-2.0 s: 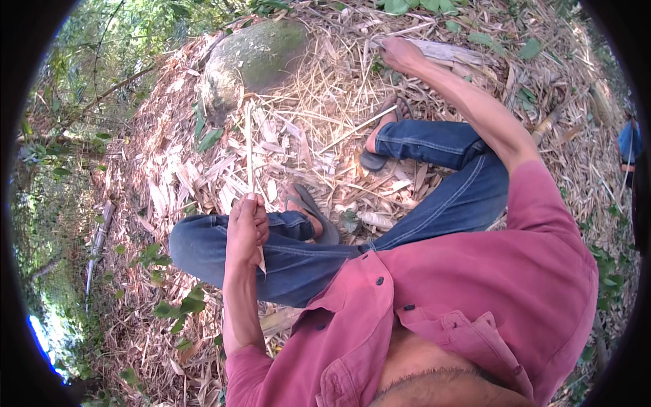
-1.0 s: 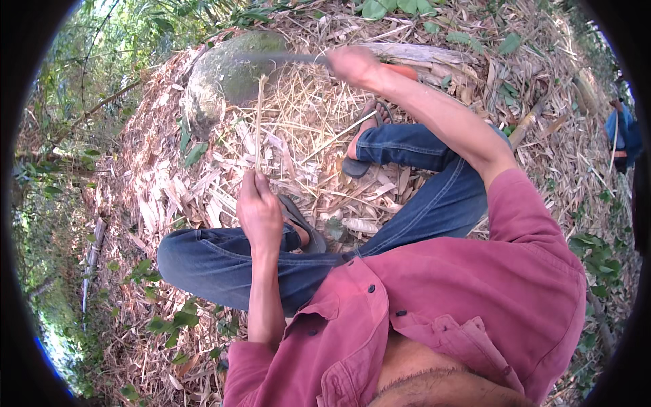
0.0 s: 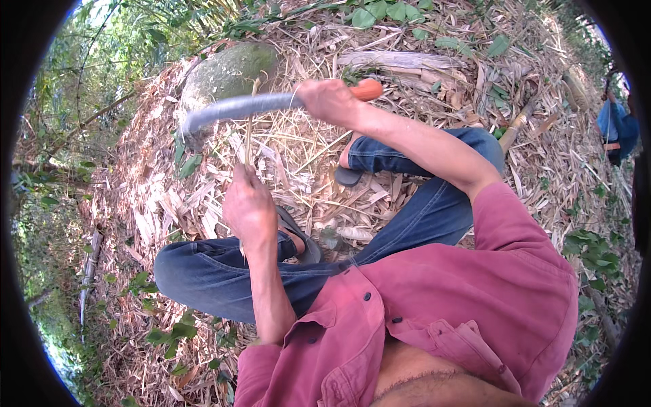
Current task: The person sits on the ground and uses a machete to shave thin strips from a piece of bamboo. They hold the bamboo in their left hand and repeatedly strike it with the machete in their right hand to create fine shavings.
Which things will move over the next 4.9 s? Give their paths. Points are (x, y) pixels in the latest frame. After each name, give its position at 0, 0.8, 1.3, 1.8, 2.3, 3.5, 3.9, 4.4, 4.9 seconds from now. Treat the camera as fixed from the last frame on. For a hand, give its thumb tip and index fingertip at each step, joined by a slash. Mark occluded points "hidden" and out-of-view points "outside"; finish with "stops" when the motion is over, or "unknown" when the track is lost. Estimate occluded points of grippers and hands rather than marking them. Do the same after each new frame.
machete with orange handle: (280, 102) (297, 123) (309, 104) (325, 71) (319, 86) (307, 115) (305, 125) (339, 70) (301, 132)
thin bamboo strip: (247, 163) (279, 157) (280, 164) (282, 170) (281, 171) (290, 161) (293, 159) (295, 177) (285, 160)
left hand: (250, 171)/(247, 175) (276, 145)/(294, 145) (276, 162)/(296, 161) (279, 173)/(292, 177) (283, 170)/(293, 174) (293, 165)/(305, 168) (290, 159)/(304, 161) (292, 181)/(309, 182) (283, 157)/(300, 160)
right hand: (307, 94)/(308, 92) (322, 119)/(320, 107) (336, 88)/(333, 83) (343, 75)/(350, 77) (337, 88)/(341, 87) (332, 103)/(334, 101) (325, 109)/(328, 106) (342, 76)/(351, 78) (324, 119)/(325, 114)

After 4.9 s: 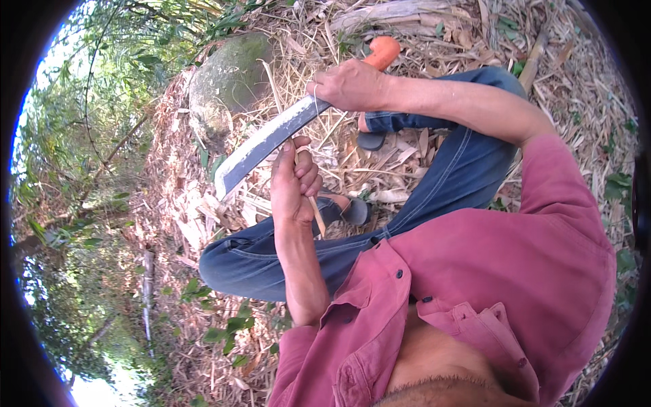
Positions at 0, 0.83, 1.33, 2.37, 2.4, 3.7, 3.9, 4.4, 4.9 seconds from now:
machete with orange handle: (302, 112) (303, 77) (308, 46) (324, 62) (326, 61) (333, 42) (316, 82) (307, 120) (309, 108)
thin bamboo strip: (291, 146) (303, 158) (315, 153) (342, 145) (342, 146) (304, 120) (297, 122) stops
left hand: (287, 143)/(306, 141) (301, 154)/(319, 151) (309, 156)/(329, 149) (334, 172)/(337, 167) (334, 176)/(337, 171) (306, 131)/(317, 125) (296, 130)/(310, 123) (302, 131)/(305, 134) (300, 127)/(304, 127)
right hand: (322, 92)/(321, 87) (324, 64)/(325, 61) (305, 67)/(317, 75) (315, 78)/(316, 86) (315, 80)/(317, 87) (323, 57)/(340, 64) (322, 88)/(336, 77) (325, 112)/(322, 101) (328, 89)/(324, 87)

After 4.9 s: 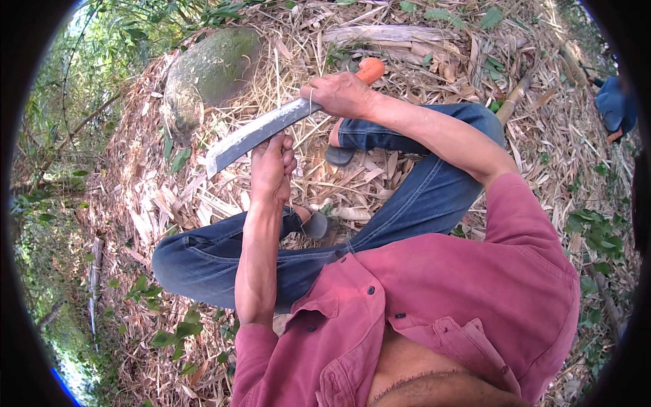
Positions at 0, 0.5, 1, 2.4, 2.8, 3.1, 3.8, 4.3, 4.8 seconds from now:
machete with orange handle: (291, 113) (302, 94) (294, 105) (290, 120) (290, 116) (312, 63) (287, 132) (318, 68) (304, 110)
thin bamboo strip: (280, 127) (277, 127) (271, 141) (267, 154) (266, 160) (269, 178) (263, 163) (257, 177) (254, 117)
left hand: (280, 130)/(284, 131) (275, 129)/(285, 120) (275, 146)/(279, 136) (268, 160)/(275, 150) (268, 169)/(276, 156) (267, 190)/(278, 177) (264, 166)/(269, 159) (260, 189)/(263, 169) (248, 114)/(253, 104)
right hand: (314, 98)/(310, 94) (334, 78)/(328, 74) (321, 96)/(319, 90) (310, 110)/(307, 102) (311, 102)/(307, 97) (326, 68)/(331, 66) (304, 120)/(303, 114) (319, 76)/(329, 75) (297, 138)/(303, 142)

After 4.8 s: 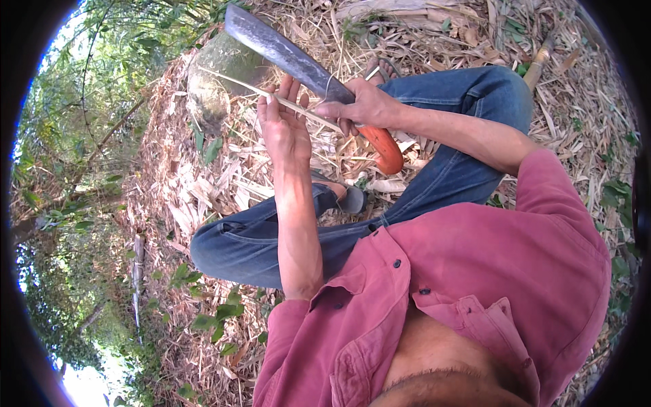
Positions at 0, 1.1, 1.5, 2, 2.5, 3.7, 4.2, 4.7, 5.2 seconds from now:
machete with orange handle: (323, 84) (359, 21) (307, 86) (308, 88) (310, 65) (308, 101) (317, 65) (324, 111) (320, 77)
thin bamboo strip: (275, 98) (266, 80) (268, 72) (288, 64) (286, 84) (272, 103) (283, 126) (272, 113) (298, 120)
left hand: (269, 95)/(272, 85) (228, 133)/(228, 129) (272, 114)/(285, 120) (291, 110)/(292, 113) (291, 132)/(292, 128) (288, 140)/(297, 143) (293, 170)/(301, 175) (290, 156)/(302, 157) (309, 158)/(320, 162)
right hand: (319, 112)/(327, 116) (347, 31)/(357, 39) (332, 88)/(328, 71) (330, 84)/(325, 73) (334, 64)/(331, 57) (330, 88)/(321, 83) (336, 57)/(331, 51) (338, 102)/(334, 94) (336, 71)/(343, 68)

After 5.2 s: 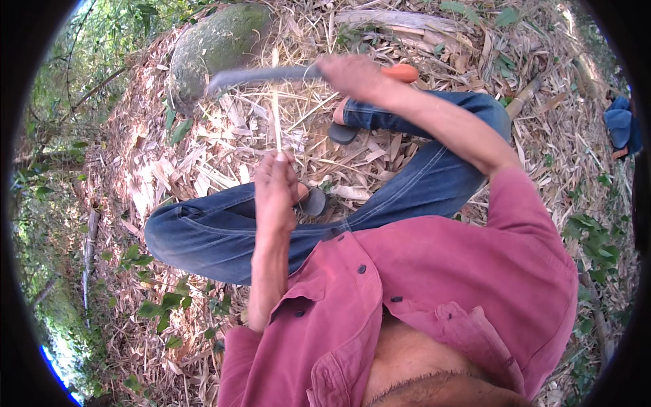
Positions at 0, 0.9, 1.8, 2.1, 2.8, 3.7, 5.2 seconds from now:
machete with orange handle: (306, 73) (326, 40) (337, 34) (306, 72) (294, 92) (296, 101) (312, 78)
thin bamboo strip: (277, 110) (275, 104) (277, 112) (266, 106) (270, 99) (281, 88) (258, 117)
left hand: (280, 151)/(290, 156) (281, 152)/(293, 157) (274, 180)/(286, 189) (263, 156)/(271, 158) (275, 141)/(286, 145) (277, 135)/(273, 137) (249, 170)/(246, 173)
right hand: (323, 70)/(330, 69) (343, 47)/(348, 44) (348, 43)/(354, 42) (334, 75)/(335, 68) (314, 81)/(315, 79) (323, 92)/(317, 86) (333, 71)/(331, 68)

